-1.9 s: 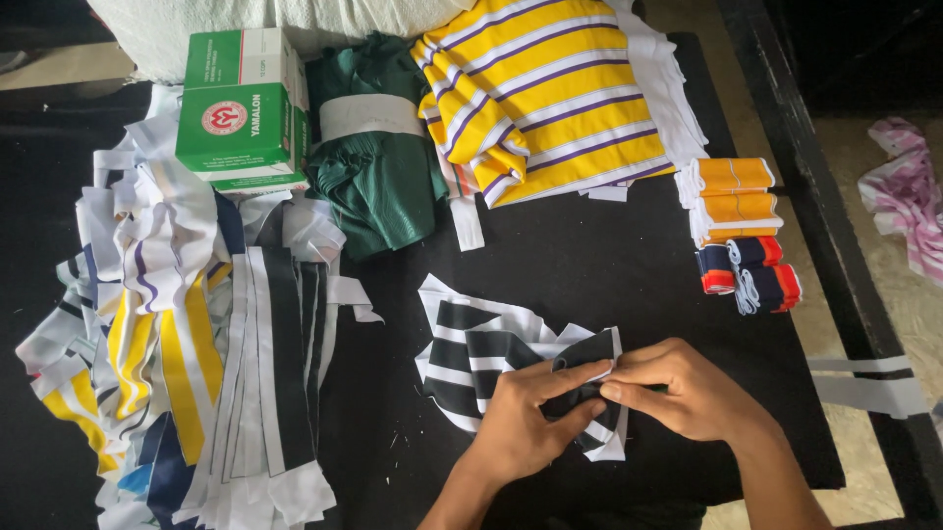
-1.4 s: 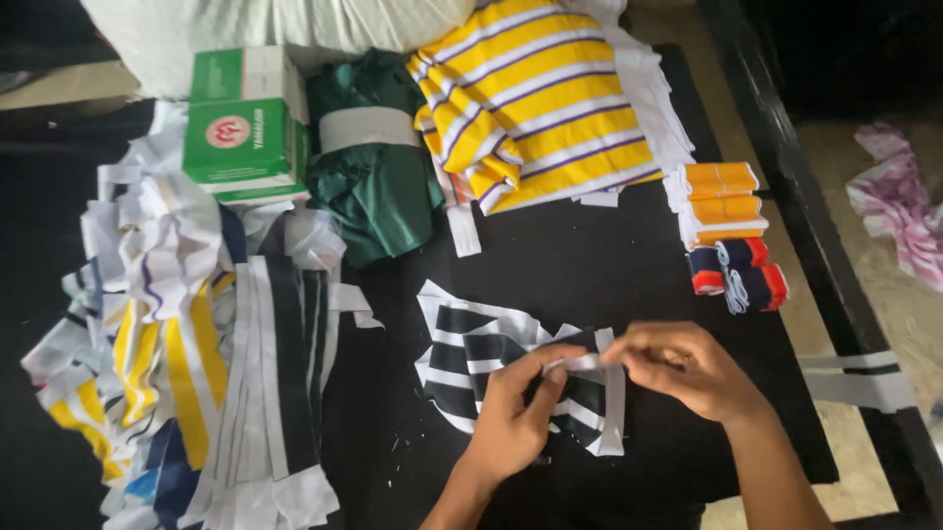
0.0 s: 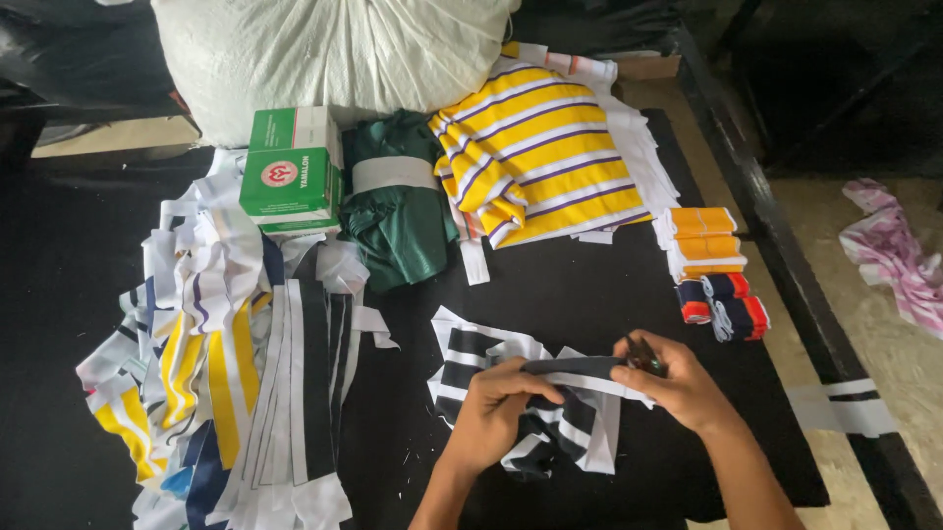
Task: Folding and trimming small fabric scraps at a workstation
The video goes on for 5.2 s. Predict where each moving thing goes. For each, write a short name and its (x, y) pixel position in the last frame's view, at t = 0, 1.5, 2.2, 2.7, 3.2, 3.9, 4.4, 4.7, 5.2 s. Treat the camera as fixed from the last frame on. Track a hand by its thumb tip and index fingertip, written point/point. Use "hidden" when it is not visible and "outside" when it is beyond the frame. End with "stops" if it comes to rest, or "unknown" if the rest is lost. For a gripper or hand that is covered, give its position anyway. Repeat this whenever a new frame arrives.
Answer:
black and white striped fabric strip: (572, 375) (553, 370) stops
small dark thread snips: (641, 355) (602, 386) hidden hidden hidden hidden hidden hidden hidden
left hand: (525, 395)/(559, 400) (553, 387)/(556, 359) (555, 390)/(557, 360) (556, 391)/(557, 362) (554, 389)/(556, 360) (558, 394)/(559, 361) stops
right hand: (614, 374)/(619, 367) (584, 400)/(565, 388) (577, 393)/(561, 387) (576, 393)/(562, 387) (575, 391)/(559, 387) (568, 394)/(555, 393) (566, 394)/(556, 396) (571, 391)/(556, 391) (568, 391)/(561, 397)

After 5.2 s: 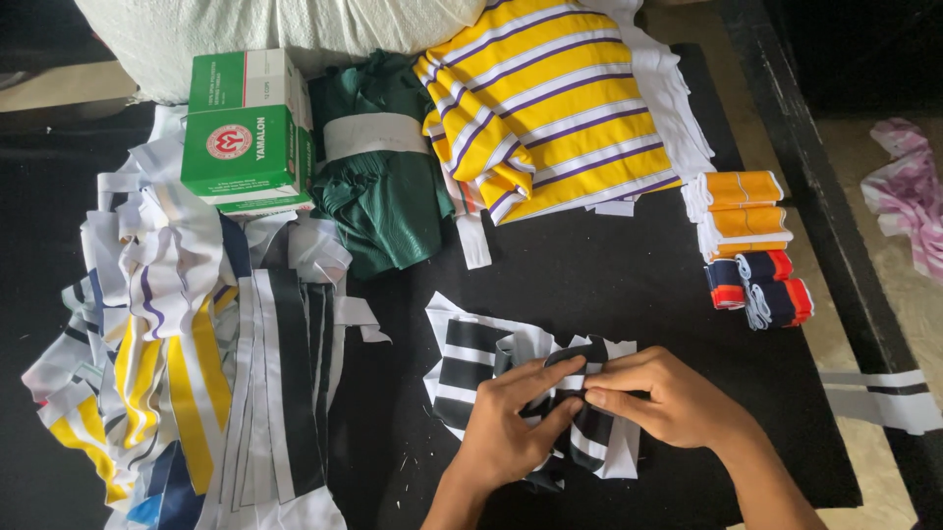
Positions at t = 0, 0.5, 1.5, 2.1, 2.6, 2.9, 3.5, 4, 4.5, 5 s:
black and white striped fabric strip: (572, 375) (571, 376) (570, 374) (578, 394) (575, 381) (574, 373) (571, 368) stops
small dark thread snips: hidden hidden (629, 392) (650, 376) (657, 369) (647, 361) (640, 358) (623, 393) stops
left hand: (580, 405)/(580, 363) (579, 408)/(580, 361) (575, 404)/(576, 353) (564, 411)/(571, 356) (538, 384)/(526, 385) (530, 386)/(575, 395) (559, 393)/(567, 380) (561, 393)/(568, 376) (564, 396)/(573, 374) (566, 399)/(579, 372)
right hand: (589, 398)/(579, 400) (586, 398)/(591, 412) (612, 406)/(585, 394) (617, 396)/(634, 404) (625, 379)/(658, 397) (616, 370)/(631, 387) (612, 372)/(601, 346) (604, 407)/(573, 384) (605, 401)/(579, 383) (601, 399)/(586, 389)

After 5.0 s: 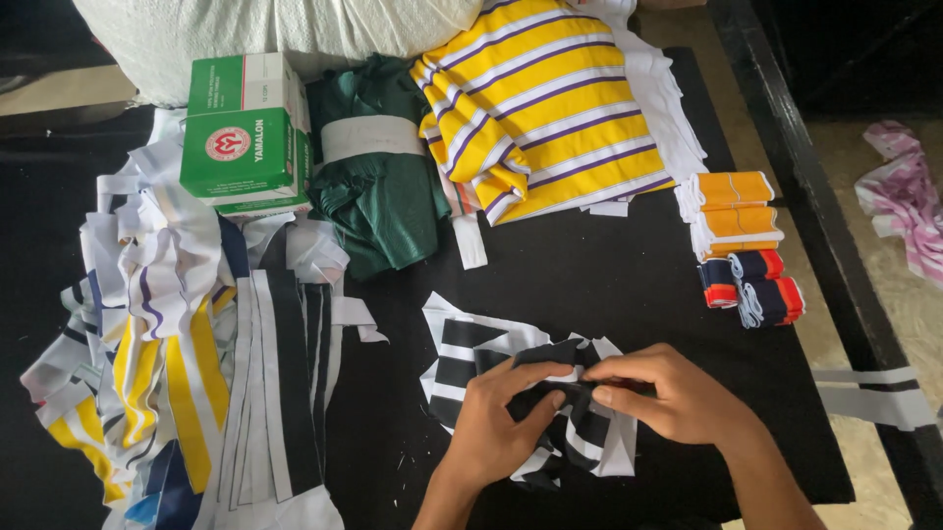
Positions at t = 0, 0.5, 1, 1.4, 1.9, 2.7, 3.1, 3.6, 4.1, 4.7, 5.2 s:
right hand: (595, 395)/(581, 386) (591, 393)/(580, 388) (589, 393)/(582, 388) (588, 393)/(579, 389) (583, 393)/(578, 391) (583, 392)/(583, 394) (580, 392)/(583, 397) (580, 393)/(583, 399) (579, 394)/(586, 400) (573, 399)/(586, 406) (574, 398)/(580, 406)

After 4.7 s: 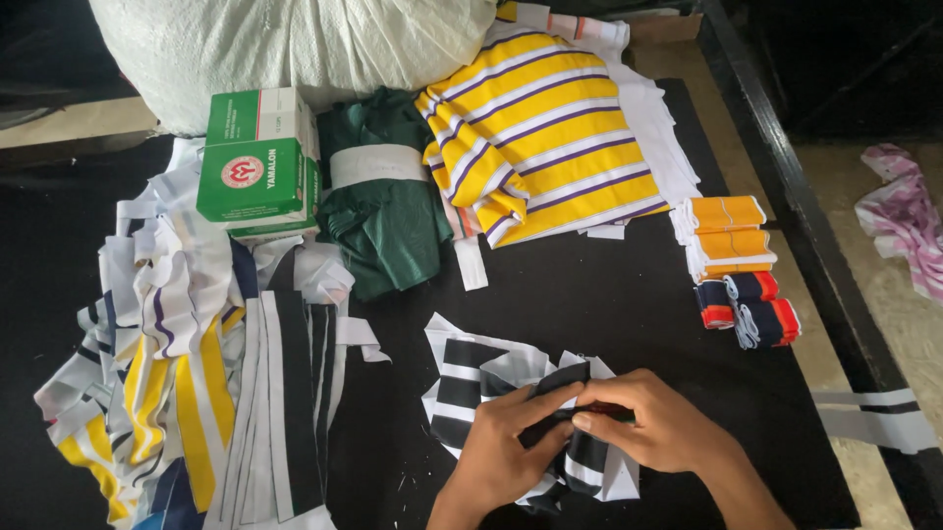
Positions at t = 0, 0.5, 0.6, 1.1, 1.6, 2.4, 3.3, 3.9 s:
black and white striped fabric strip: (566, 384) (565, 384) (565, 384) (566, 385) (558, 410) (575, 430) (566, 391) (559, 384)
small dark thread snips: (601, 411) (600, 411) (599, 412) (603, 413) (614, 406) (648, 426) (639, 385) (615, 412)
left hand: (572, 427)/(578, 385) (572, 428)/(579, 385) (574, 430)/(578, 385) (571, 426)/(575, 382) (554, 431)/(557, 423) (571, 432)/(559, 406) (560, 417)/(564, 407) (566, 413)/(558, 387)
right hand: (573, 419)/(586, 426) (574, 419)/(581, 426) (576, 419)/(591, 428) (579, 421)/(594, 430) (578, 419)/(566, 402) (618, 446)/(646, 447) (605, 391)/(600, 377) (596, 420)/(574, 403)

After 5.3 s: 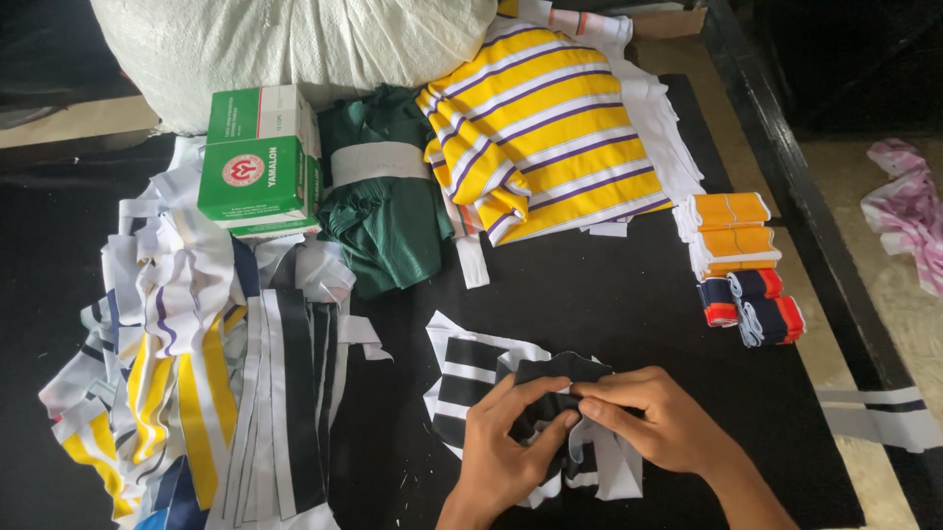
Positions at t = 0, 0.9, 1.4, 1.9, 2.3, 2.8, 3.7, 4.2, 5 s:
left hand: (575, 413)/(567, 381) (579, 417)/(572, 384) (582, 420)/(575, 385) (583, 425)/(578, 387) (579, 425)/(578, 391) (570, 420)/(576, 405) (573, 434)/(578, 409) (574, 435)/(581, 403) (580, 440)/(584, 405)
right hand: (585, 408)/(564, 391) (587, 407)/(592, 423) (587, 407)/(604, 428) (585, 411)/(572, 412) (589, 412)/(570, 403) (593, 419)/(571, 406) (591, 427)/(567, 417) (588, 421)/(575, 430) (589, 425)/(599, 441)

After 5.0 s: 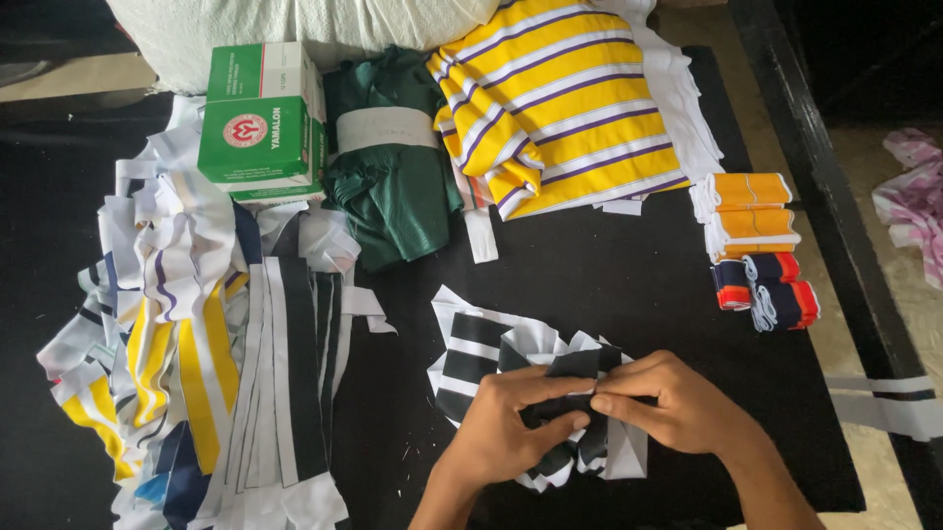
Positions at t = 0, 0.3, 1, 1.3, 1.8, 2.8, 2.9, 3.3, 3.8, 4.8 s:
left hand: (587, 417)/(592, 383) (584, 416)/(592, 380) (589, 422)/(596, 380) (593, 425)/(600, 381) (593, 428)/(602, 381) (594, 435)/(605, 379) (592, 432)/(603, 377) (595, 434)/(605, 377) (597, 435)/(608, 379) (587, 424)/(596, 360)
right hand: (596, 403)/(604, 420) (597, 402)/(609, 423) (601, 401)/(628, 426) (595, 404)/(624, 428) (597, 406)/(629, 426) (594, 411)/(631, 428) (596, 409)/(633, 427) (593, 412)/(626, 430) (591, 416)/(620, 435) (635, 419)/(604, 412)

